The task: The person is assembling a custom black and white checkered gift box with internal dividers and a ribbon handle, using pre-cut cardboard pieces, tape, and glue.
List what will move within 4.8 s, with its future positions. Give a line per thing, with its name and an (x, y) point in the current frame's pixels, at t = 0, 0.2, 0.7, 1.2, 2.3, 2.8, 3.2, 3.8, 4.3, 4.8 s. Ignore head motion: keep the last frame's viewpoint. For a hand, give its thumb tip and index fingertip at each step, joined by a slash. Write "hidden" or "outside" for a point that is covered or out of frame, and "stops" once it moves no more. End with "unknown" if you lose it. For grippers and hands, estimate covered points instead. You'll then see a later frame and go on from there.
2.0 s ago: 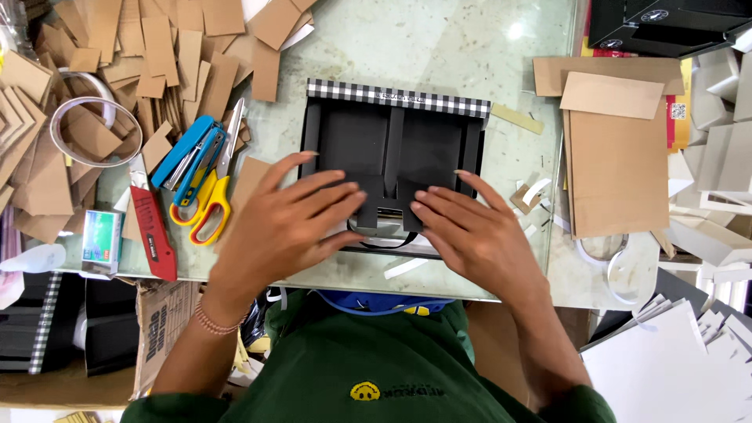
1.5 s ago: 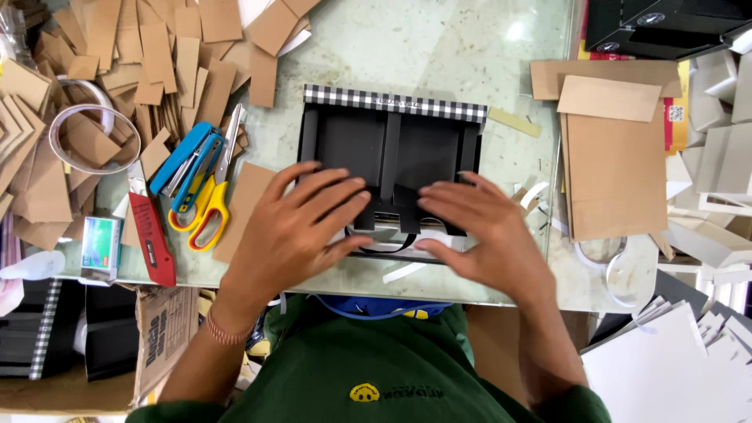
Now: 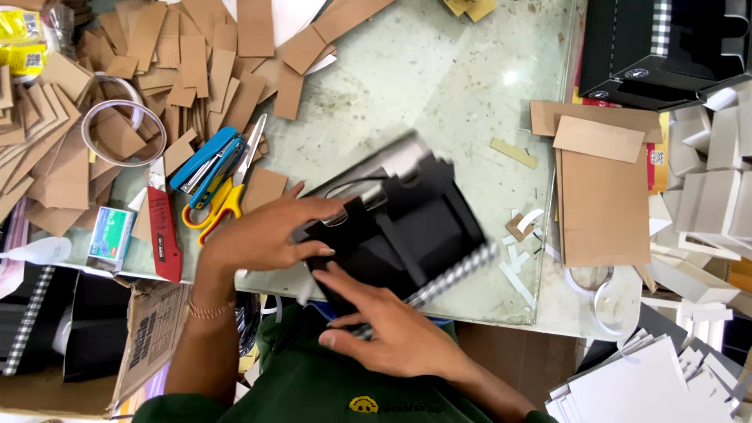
black gift box with checkered trim: (397, 233) (381, 245) (366, 245) (373, 240) (394, 234) (409, 233) (416, 232) (398, 233) (388, 234) (378, 231)
left hand: (333, 253)/(349, 205) (324, 227)/(346, 202) (330, 219)/(366, 170) (342, 197)/(368, 176) (505, 199)/(515, 190) (520, 205)/(519, 204) (513, 204)/(518, 201) (522, 210)/(517, 202) (512, 205)/(507, 206) (141, 192)/(156, 179)
right hand: (323, 337)/(314, 273) (344, 314)/(329, 281) (416, 243)/(419, 205) (412, 254)/(428, 214) (473, 195)/(465, 194) (478, 203)/(469, 198) (483, 203)/(473, 200) (480, 207)/(467, 203) (478, 206)/(468, 201) (479, 189)/(470, 195)

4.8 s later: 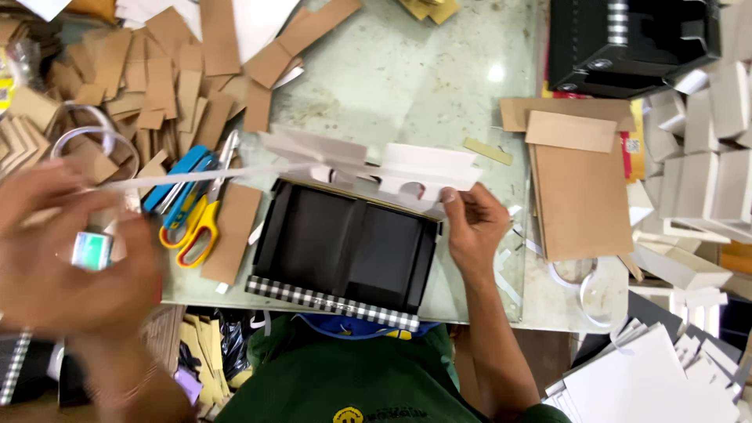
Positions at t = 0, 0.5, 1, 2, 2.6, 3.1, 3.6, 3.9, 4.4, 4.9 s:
black gift box with checkered trim: (350, 237) (339, 239) (328, 241) (342, 239) (351, 232) (355, 231) stops
left hand: (98, 214)/(112, 201) outside/(92, 365) (196, 240)/(202, 206) (335, 209)/(321, 202) (338, 185)/(327, 190) (338, 181)/(330, 184) (339, 177)/(329, 184) (340, 176)/(329, 183) (348, 189)/(330, 169) (349, 187)/(337, 173)
right hand: (447, 189)/(440, 195) (444, 214)/(459, 180) (425, 252)/(419, 231) (379, 215)/(394, 212) (381, 194)/(393, 193) (383, 188)/(392, 192) (386, 184)/(394, 190) (386, 183)/(394, 188) (379, 196)/(394, 179) (376, 192)/(384, 180)

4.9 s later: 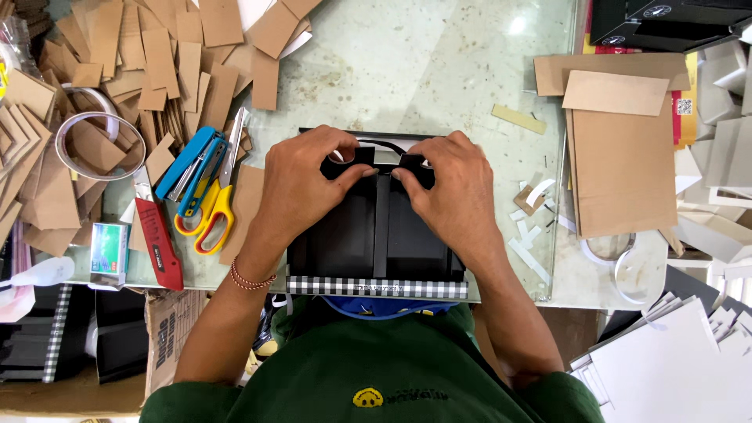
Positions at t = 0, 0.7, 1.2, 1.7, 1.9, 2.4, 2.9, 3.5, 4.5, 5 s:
black gift box with checkered trim: (381, 215) (381, 215) (380, 215) (381, 217) (381, 219) (383, 218) (383, 220) (382, 221) (403, 197) (404, 181)
left hand: (370, 167)/(356, 153) (367, 168)/(359, 155) (367, 167)/(361, 157) (369, 173)/(363, 167) (352, 173)/(345, 168) (312, 176)/(311, 161) (302, 172)/(300, 165) (372, 176)/(356, 165) (103, 239)/(103, 228) (28, 283)/outside
right hand: (399, 171)/(408, 159) (401, 168)/(406, 157) (401, 174)/(407, 161) (404, 174)/(406, 174) (421, 177)/(424, 174) (462, 174)/(453, 167) (464, 170)/(470, 163) (403, 169)/(400, 167) (486, 152)/(494, 146) (483, 127)/(497, 124)

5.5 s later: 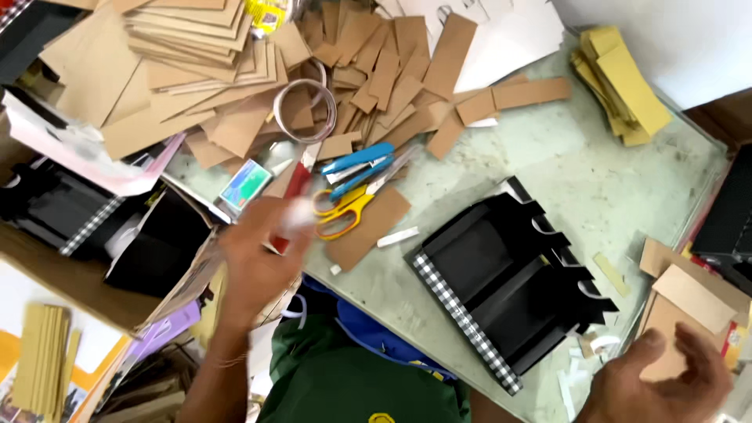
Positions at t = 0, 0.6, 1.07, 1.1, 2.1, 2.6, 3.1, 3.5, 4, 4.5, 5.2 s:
black gift box with checkered trim: (512, 286) (513, 284) (510, 281) (511, 282) (523, 279) (520, 278) (523, 279) (521, 285) (537, 283) (517, 273) (506, 267)
small white glue bottle: (298, 214) (402, 248) (420, 248) (421, 248) (398, 233) (417, 254) (410, 260) (411, 251) (415, 253) (400, 250) (483, 308)
left hand: (303, 220)/(304, 208) (430, 263)/(431, 240) (451, 254)/(444, 233) (453, 254)/(446, 233) (411, 239)/(415, 225) (431, 254)/(435, 248) (431, 264)/(432, 250) (450, 261)/(444, 252) (460, 267)/(449, 258) (429, 257)/(429, 247) (539, 330)/(538, 316)
right hand: (645, 330)/(681, 327) (504, 238)/(495, 227) (494, 228)/(478, 212) (493, 228)/(478, 212) (466, 268)/(462, 247) (460, 264)/(460, 244) (473, 260)/(466, 245) (672, 374)/(679, 334) (641, 388)/(606, 330) (598, 359)/(590, 318) (557, 335)/(560, 318)

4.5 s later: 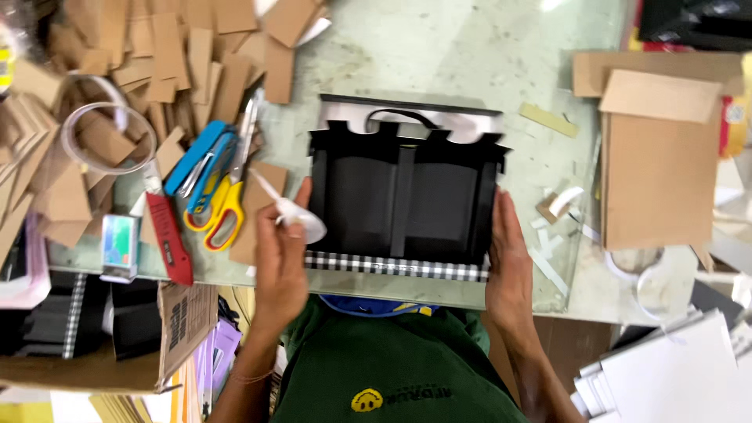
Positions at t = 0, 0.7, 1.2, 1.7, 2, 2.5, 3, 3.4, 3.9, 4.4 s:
small white glue bottle: (298, 219) (424, 237) (453, 237) (473, 243) (476, 245) (486, 221) (494, 196) (437, 206) (229, 177) (268, 174)
left hand: (295, 224)/(299, 210) (431, 248)/(432, 229) (466, 245)/(458, 234) (482, 251)/(457, 237) (482, 254)/(456, 241) (485, 230)/(465, 220) (494, 203)/(469, 200) (449, 210)/(443, 198) (228, 186)/(229, 163) (262, 177)/(277, 164)
right hand: (520, 242)/(513, 195) (489, 227)/(488, 207) (487, 227)/(486, 205) (488, 227)/(486, 206) (488, 227)/(486, 205) (486, 227)/(485, 205) (486, 228)/(485, 205) (485, 227)/(484, 205) (559, 217)/(537, 175) (583, 217)/(541, 150)

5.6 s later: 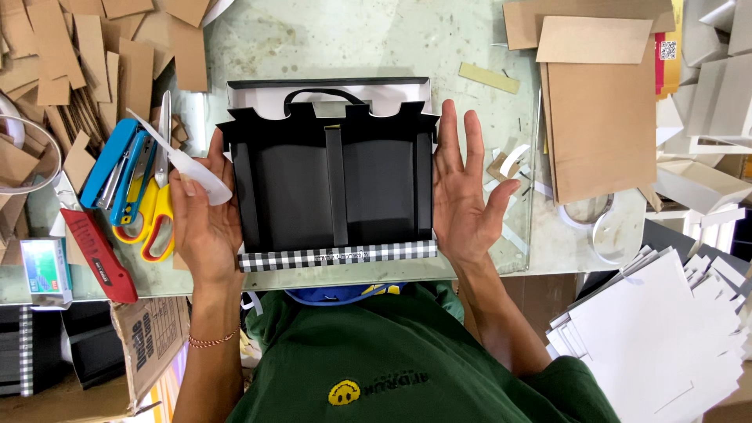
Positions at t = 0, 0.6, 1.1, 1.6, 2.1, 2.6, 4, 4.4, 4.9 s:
black gift box with checkered trim: (335, 176) (333, 177) (334, 177) (331, 182) (325, 199) (330, 191) (332, 182) (344, 172) (359, 182)
small white glue bottle: (199, 175) (186, 170) (189, 171) (191, 172) (184, 174) (184, 172) (177, 160) (87, 218) (141, 214)
left hand: (191, 180)/(203, 162) (175, 175)/(194, 156) (178, 179)/(194, 160) (179, 182)/(200, 168) (177, 180)/(191, 170) (174, 181)/(193, 166) (162, 168)/(184, 153) (74, 225)/(98, 203) (135, 229)/(145, 204)
right hand: (515, 183)/(469, 112) (537, 153)/(493, 84) (532, 156)/(481, 93) (501, 175)/(456, 114) (490, 192)/(439, 120) (504, 172)/(457, 120) (463, 167)/(460, 105) (404, 123)/(416, 114) (354, 310)/(386, 298)

